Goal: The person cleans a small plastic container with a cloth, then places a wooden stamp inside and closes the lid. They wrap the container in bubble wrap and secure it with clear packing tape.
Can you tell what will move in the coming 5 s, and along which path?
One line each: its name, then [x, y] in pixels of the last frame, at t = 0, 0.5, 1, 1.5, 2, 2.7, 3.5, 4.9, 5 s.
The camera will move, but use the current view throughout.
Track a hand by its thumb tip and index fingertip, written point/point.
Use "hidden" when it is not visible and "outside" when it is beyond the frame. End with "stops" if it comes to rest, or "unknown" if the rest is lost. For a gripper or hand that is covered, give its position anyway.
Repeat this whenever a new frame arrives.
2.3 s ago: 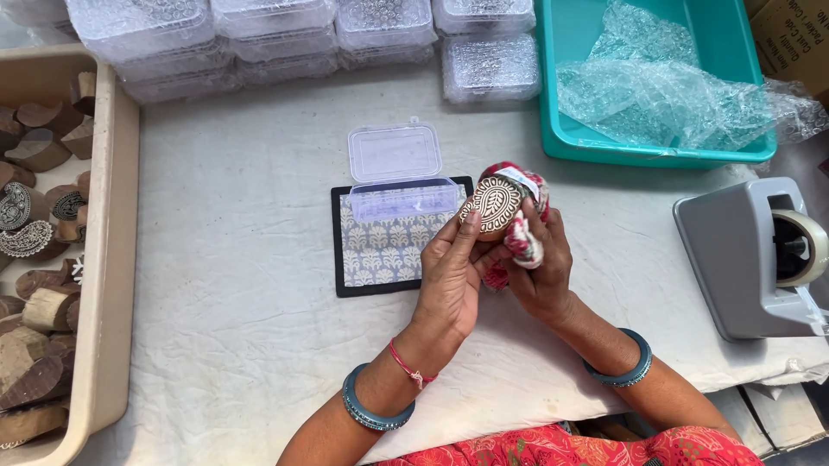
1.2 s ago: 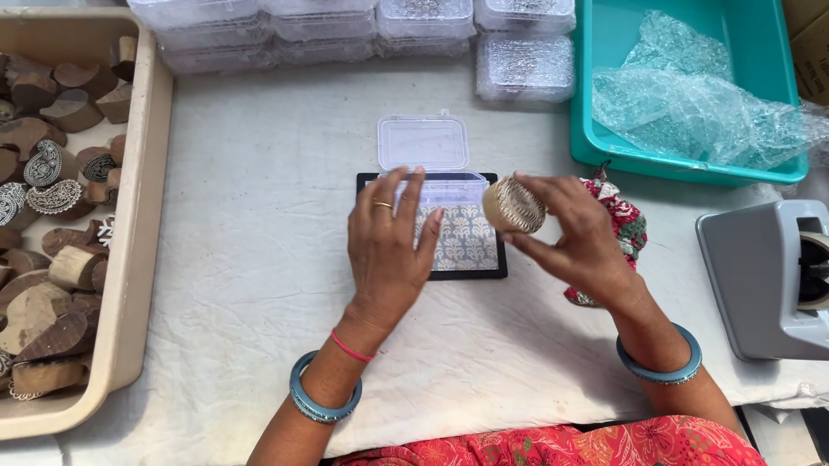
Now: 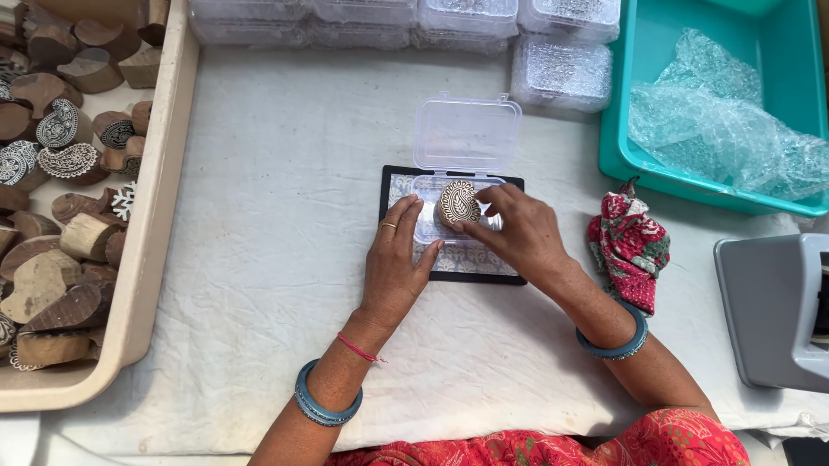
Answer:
clear bubble wrap sheet: [725, 142] [725, 142] [725, 142] [725, 142] [725, 142] [725, 142] [725, 142] [555, 132] [549, 139]
left hand: [441, 243]/[420, 201] [443, 243]/[418, 193] [414, 217]/[421, 192] [439, 244]/[426, 207] [443, 261]/[429, 185] [438, 262]/[435, 182] [429, 266]/[415, 182] [528, 144]/[516, 102] [508, 138]/[518, 120]
right hand: [461, 227]/[482, 203] [546, 145]/[521, 138] [493, 238]/[487, 222] [491, 247]/[491, 199] [489, 263]/[492, 187] [483, 260]/[491, 188] [479, 260]/[493, 186] [647, 95]/[620, 78] [622, 95]/[603, 74]

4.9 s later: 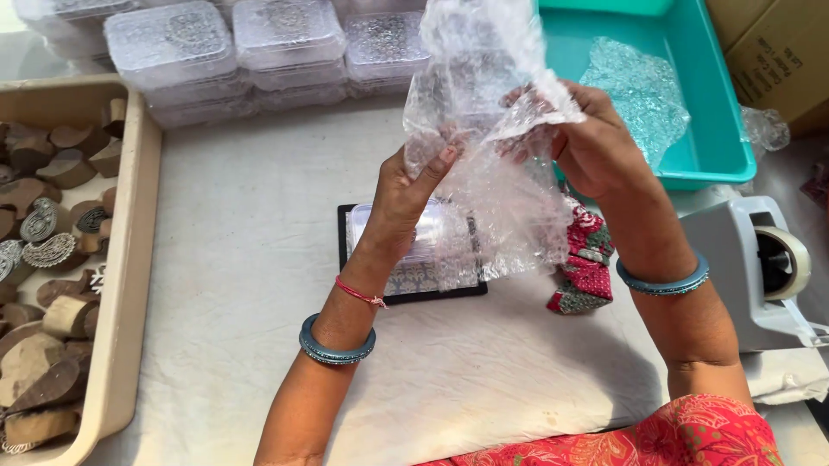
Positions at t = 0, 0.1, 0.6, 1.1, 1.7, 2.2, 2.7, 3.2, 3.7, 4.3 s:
clear bubble wrap sheet: [490, 149] [488, 155] [477, 152] [494, 188] [437, 245] [430, 256] [438, 265] [465, 243] [460, 262] [445, 243]
left hand: [453, 162]/[443, 128] [436, 160]/[448, 143] [424, 177]/[437, 155] [351, 190]/[354, 183] [312, 183]/[324, 189] [310, 206]/[312, 194] [357, 238]/[328, 188] [313, 221]/[328, 215] [370, 247]/[373, 231] [367, 267]/[367, 259]
right hand: [545, 105]/[522, 95] [532, 108]/[514, 93] [495, 161]/[560, 73] [581, 114]/[577, 119] [475, 175]/[477, 151] [488, 179]/[476, 145] [363, 180]/[369, 181] [396, 147]/[397, 159] [363, 220]/[349, 189] [390, 112]/[405, 121]

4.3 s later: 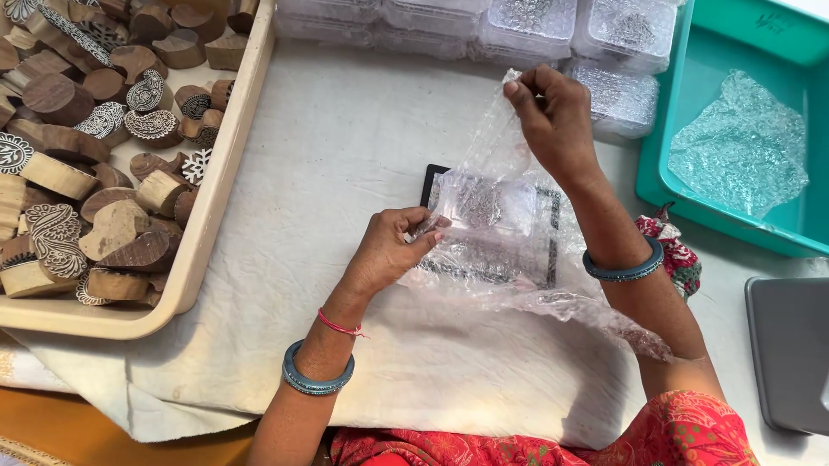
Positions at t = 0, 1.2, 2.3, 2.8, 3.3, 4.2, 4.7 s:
clear bubble wrap sheet: [505, 233] [477, 235] [476, 216] [477, 217] [472, 219] stops
left hand: [440, 236]/[440, 228] [394, 198]/[394, 205] [383, 199]/[379, 215] [375, 240]/[363, 254] [354, 255]/[350, 279] [312, 234]/[313, 235] [374, 241]/[366, 247]
right hand: [509, 85]/[518, 99] [537, 154]/[537, 131] [470, 231]/[489, 165] [468, 242]/[490, 168] stops

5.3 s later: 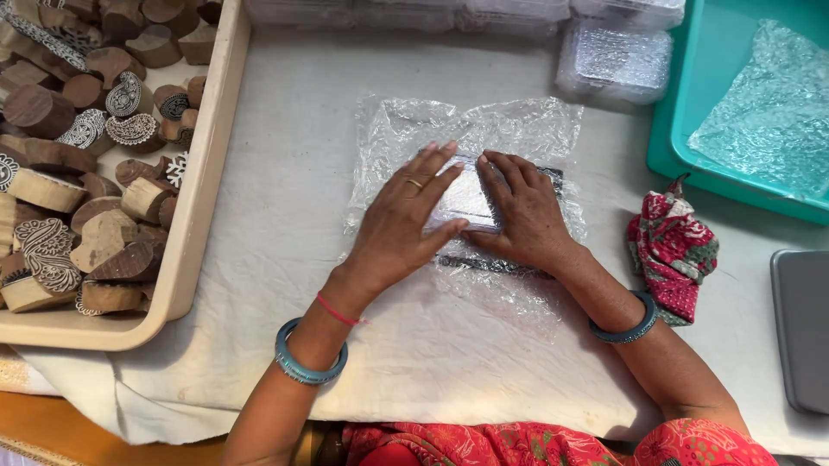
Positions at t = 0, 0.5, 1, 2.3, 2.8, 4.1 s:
clear plastic hinged container: [469, 195] [497, 197] [495, 204] [488, 207] stops
clear bubble wrap sheet: [466, 207] [494, 195] [485, 211] [483, 201] [481, 192] [485, 187]
left hand: [453, 212]/[448, 163] [468, 247]/[463, 142] [470, 255]/[466, 154] [469, 258]/[470, 161] stops
right hand: [465, 235]/[483, 160] [528, 262]/[557, 174] [489, 134]/[489, 102] [440, 113]/[452, 123] [446, 74]/[456, 79] [520, 108]/[518, 95]

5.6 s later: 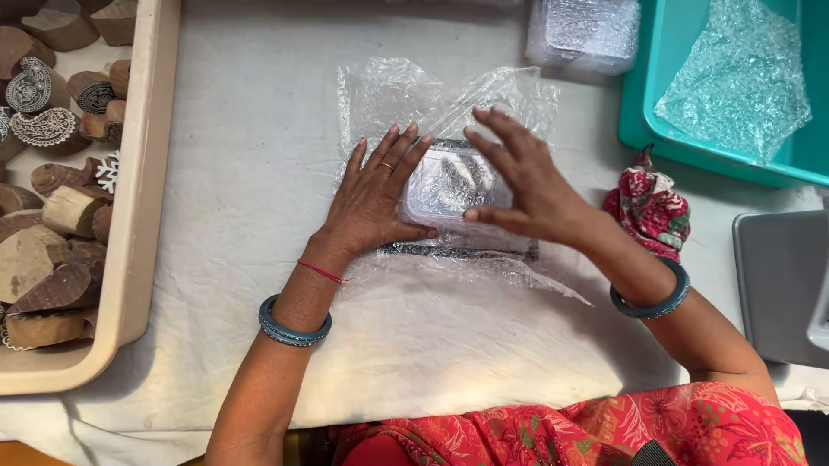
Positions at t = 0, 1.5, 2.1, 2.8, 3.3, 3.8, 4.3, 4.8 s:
carved wooden paisley stamp: hidden [470, 192] [457, 174] [457, 174] hidden hidden hidden hidden
clear plastic hinged container: [451, 186] [477, 187] stops
clear bubble wrap sheet: [451, 179] [473, 202] [475, 192] [486, 200] [482, 223] [480, 222] stops
left hand: [438, 246]/[431, 140] [409, 123]/[409, 134] [350, 185]/[340, 156] [426, 289]/[422, 251] [463, 184]/[462, 99] [409, 189]/[418, 197] [467, 247]/[471, 184] [458, 203]/[450, 168]
right hand: [470, 202]/[474, 123] [549, 165]/[544, 165] [603, 201]/[604, 169] [623, 278]/[623, 242] [498, 155]/[503, 79] [504, 212]/[496, 197] [507, 216]/[497, 202] [526, 195]/[526, 173]

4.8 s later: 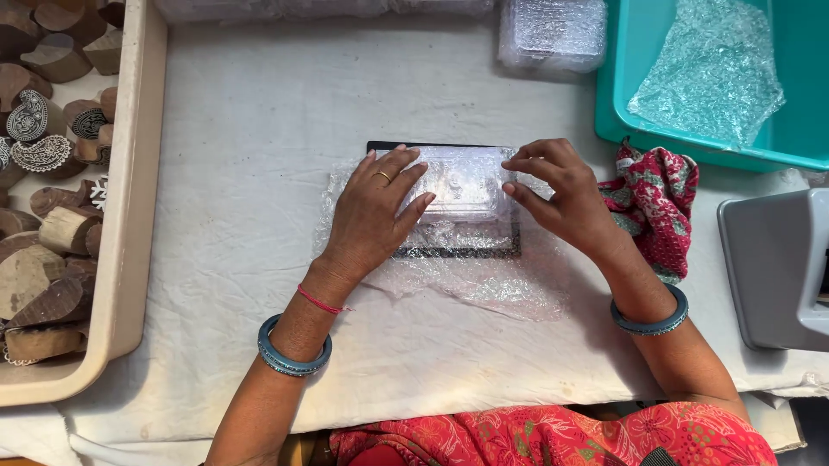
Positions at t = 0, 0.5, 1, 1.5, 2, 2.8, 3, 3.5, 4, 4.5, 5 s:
clear bubble wrap sheet: [453, 227] [454, 227] [455, 230] [455, 233] [454, 235] [447, 241] [444, 238] [439, 240] [438, 241] [438, 231] [444, 231]
left hand: [435, 205]/[425, 171] [425, 223]/[421, 191] [419, 188]/[415, 177] [421, 177]/[417, 160] [397, 169]/[404, 165] [347, 206]/[382, 186] [347, 205]/[382, 184] [340, 173]/[337, 130] [456, 221]/[449, 165] [455, 210]/[450, 158] [455, 215]/[456, 164]
right hand: [501, 194]/[501, 172] [496, 220]/[492, 196] [506, 195]/[498, 176] [482, 178]/[484, 159] [498, 181]/[502, 177] [559, 227]/[549, 210] [481, 198]/[473, 152] [427, 230]/[427, 171] [456, 228]/[498, 155] [533, 264]/[550, 228] [472, 312]/[474, 292]

